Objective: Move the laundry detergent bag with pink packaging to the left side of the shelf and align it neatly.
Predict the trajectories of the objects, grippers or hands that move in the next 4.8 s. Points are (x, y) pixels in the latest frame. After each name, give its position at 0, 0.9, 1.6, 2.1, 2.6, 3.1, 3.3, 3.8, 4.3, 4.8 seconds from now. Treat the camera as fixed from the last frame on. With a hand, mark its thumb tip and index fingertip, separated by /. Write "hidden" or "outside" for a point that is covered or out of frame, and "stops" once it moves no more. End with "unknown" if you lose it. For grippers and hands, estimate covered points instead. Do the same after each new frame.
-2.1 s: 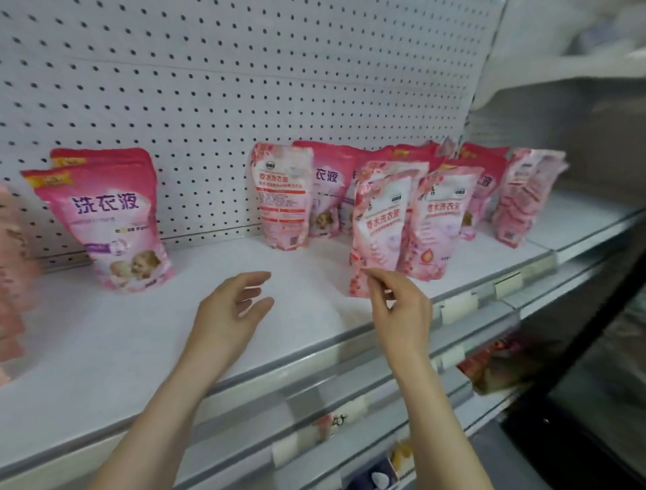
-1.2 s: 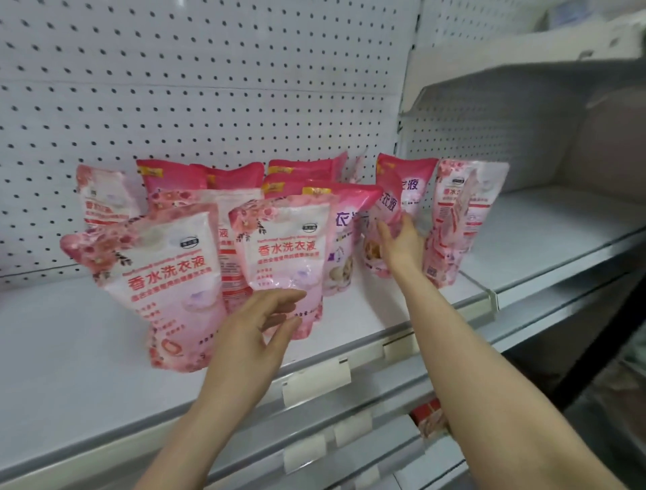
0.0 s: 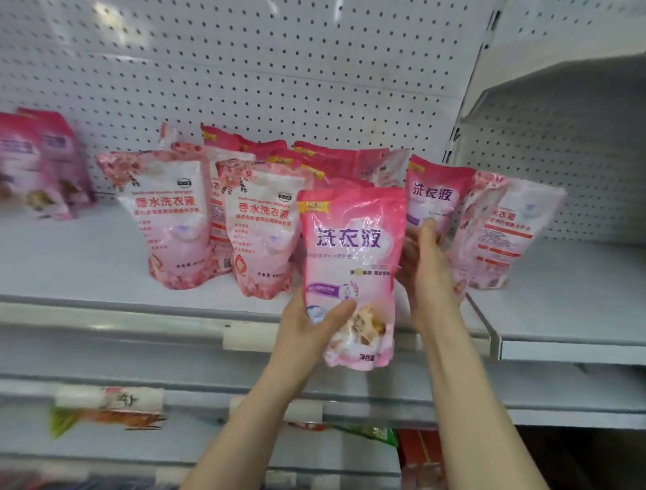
hot pink detergent bag: (351, 275) (239, 276) (63, 293) outside outside outside outside outside outside outside
hot pink detergent bag: (348, 184) (368, 250) (196, 307) (9, 230) (0, 175) outside outside outside outside outside
left hand: (352, 306)/(343, 286) (265, 315)/(235, 283) (35, 340)/(34, 294) outside outside outside outside outside outside outside
right hand: (416, 221)/(387, 229) (370, 257)/(377, 246) (179, 300)/(197, 283) outside outside outside outside outside outside outside

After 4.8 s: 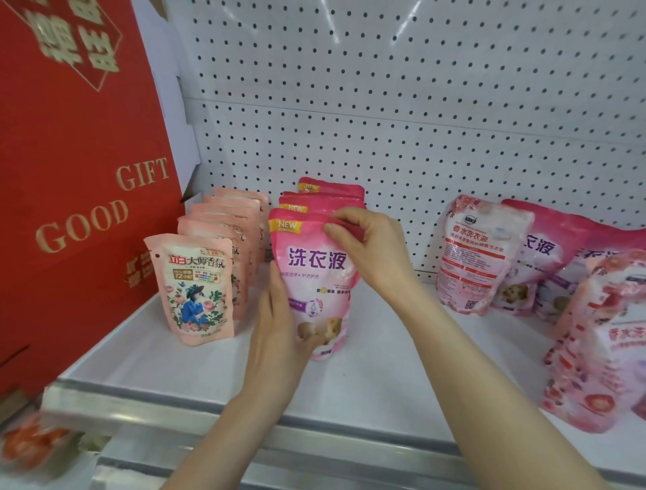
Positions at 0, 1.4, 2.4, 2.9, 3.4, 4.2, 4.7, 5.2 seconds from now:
pale pink floral detergent bag: (608, 352) (608, 352) (628, 352) (596, 347) (553, 336) (492, 306) (509, 300) (516, 301)
pale pink floral detergent bag: outside outside outside (640, 327) outside outside stops
pale pink floral detergent bag: (479, 255) (479, 255) (479, 255) (479, 255) (479, 255) (492, 251) (492, 270) (496, 248)
left hand: (335, 329)/(276, 260) (490, 394)/(487, 332) (607, 382)/(572, 345) (558, 372)/(530, 342) (511, 363)/(482, 334) (451, 343)/(436, 304) (453, 337)/(436, 296) (449, 337)/(432, 297)
right hand: (329, 225)/(328, 233) outside outside outside outside (515, 217)/(495, 217) (507, 226)/(492, 217) (501, 198)/(500, 206)

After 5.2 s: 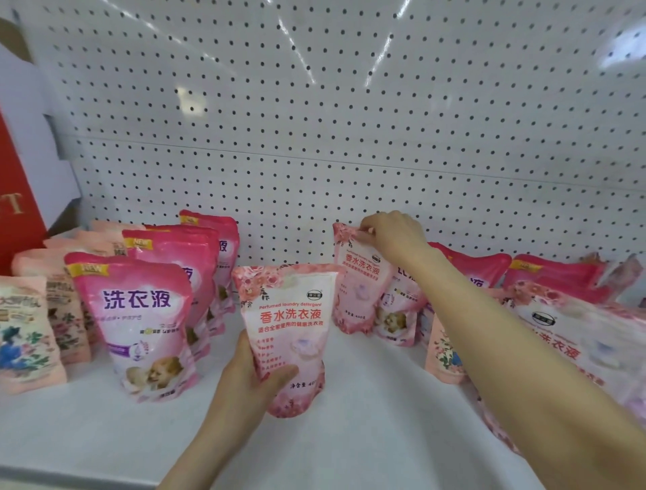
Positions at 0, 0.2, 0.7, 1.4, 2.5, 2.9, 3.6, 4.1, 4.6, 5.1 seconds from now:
pale pink floral detergent bag: (289, 336) (288, 335) (287, 333) (289, 336) (370, 293) (371, 285) stops
pale pink floral detergent bag: (358, 278) (359, 278) (359, 278) (361, 277) (357, 233) stops
hot pink detergent bag: (402, 301) (402, 288) (418, 327) (418, 348) (439, 357) (411, 354) (368, 356) (275, 288) (277, 268) (272, 265)
left hand: (290, 374)/(276, 331) (289, 372)/(275, 331) (292, 368)/(274, 331) (294, 373)/(278, 331) (373, 324)/(358, 294) (348, 324)/(326, 292) (338, 402)/(329, 358) (158, 286)/(153, 255) (158, 268)/(152, 265) (241, 305)/(247, 293)
right hand: (364, 228)/(368, 236) (417, 239)/(409, 227) (436, 261)/(418, 257) (390, 242)/(385, 239) (447, 311)/(448, 315) (425, 315)/(423, 305) (353, 306)/(355, 300) (268, 249)/(272, 253) (281, 234)/(275, 233) (334, 335)/(333, 308)

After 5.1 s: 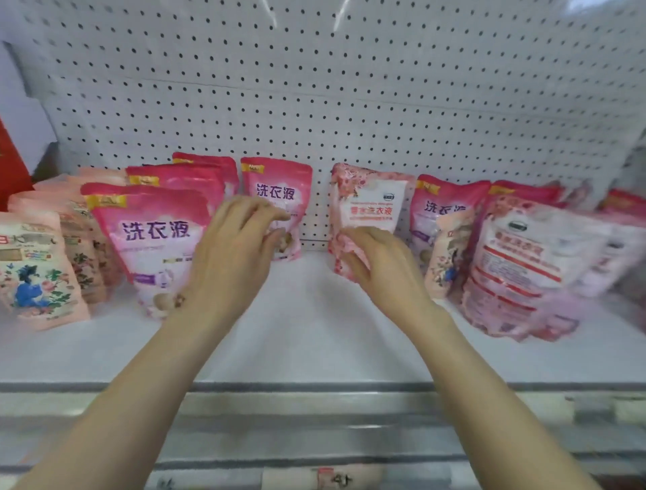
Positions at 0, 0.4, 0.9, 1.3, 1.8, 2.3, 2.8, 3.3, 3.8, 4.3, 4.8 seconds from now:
pale pink floral detergent bag: (606, 258) (606, 258) (601, 279) (587, 279) (600, 292) (428, 271) (378, 248) (384, 200) stops
pale pink floral detergent bag: (525, 268) (525, 268) (517, 258) (475, 270) (451, 283) (310, 266) (307, 274) (395, 272) (392, 263) (399, 265) (399, 265)
hot pink detergent bag: hidden hidden (527, 248) (527, 248) (527, 248) (527, 248) (527, 248) (527, 248) (527, 248) (527, 248) (534, 268)
left hand: (273, 227)/(275, 217) (426, 300)/(426, 276) (591, 308)/(513, 243) (507, 302)/(497, 278) (468, 298)/(465, 286) (321, 284)/(316, 268) (308, 287)/(304, 266) (386, 279)/(387, 259) (381, 308)/(363, 265) (385, 300)/(359, 264) (545, 322)/(492, 267)
right hand: (350, 256)/(347, 234) (513, 331)/(517, 305) (607, 289)/(629, 266) (599, 288)/(606, 271) (606, 288)/(615, 279) (443, 255)/(448, 257) (395, 236)/(399, 223) (418, 203)/(415, 212) (407, 194)/(404, 206) (573, 219)/(598, 201) (563, 249)/(557, 252)

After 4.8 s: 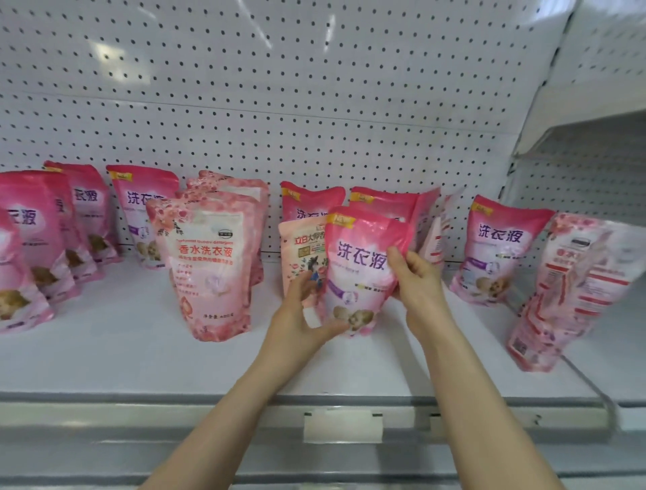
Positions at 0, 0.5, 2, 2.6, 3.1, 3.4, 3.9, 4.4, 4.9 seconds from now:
hot pink detergent bag: (361, 271) (317, 291) (211, 295) (25, 277) outside outside outside (28, 275) (97, 247)
hot pink detergent bag: (384, 205) (384, 205) (390, 289) (214, 297) (134, 235) (144, 231) (138, 230) (131, 191) (131, 191)
left hand: (351, 325)/(317, 270) (327, 319)/(308, 291) (236, 325)/(221, 304) (8, 317)/(26, 281) outside outside outside (13, 305)/outside outside
right hand: (388, 251)/(379, 254) (400, 203)/(399, 185) (391, 288)/(396, 277) (195, 299)/(205, 285) (122, 226)/(125, 218) (139, 224)/(146, 210) (125, 187)/(118, 183) outside (72, 199)/(85, 203)

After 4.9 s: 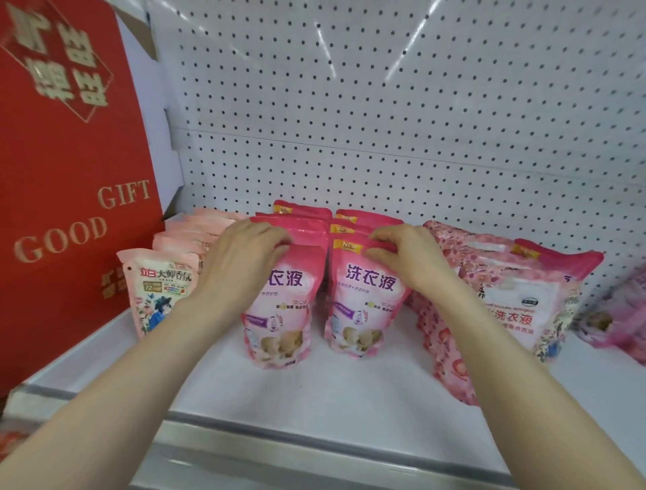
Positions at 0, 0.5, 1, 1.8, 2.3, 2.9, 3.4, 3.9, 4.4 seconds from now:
small peach detergent pouch: (560, 321) (560, 321) (560, 321) (554, 328) (626, 369) (562, 386) (549, 390) (363, 404) (248, 383)
hot pink detergent bag: (560, 263) (560, 263) (560, 263) (560, 263) (560, 263) (547, 289) outside (578, 395) (376, 318)
left hand: (287, 245)/(287, 242) (283, 246)/(286, 243) (351, 330)/(359, 310) (596, 413)/(594, 380) (631, 386)/(589, 334) (588, 405)/(584, 381) (591, 421)/(582, 395) (384, 440)/(372, 412) (249, 409)/(237, 384)
right hand: (363, 250)/(371, 255) (369, 248)/(359, 234) (461, 363)/(455, 343) (592, 308)/(572, 278) outside (541, 294)/(537, 289) outside (554, 400)/(551, 370) (367, 318)/(375, 304)

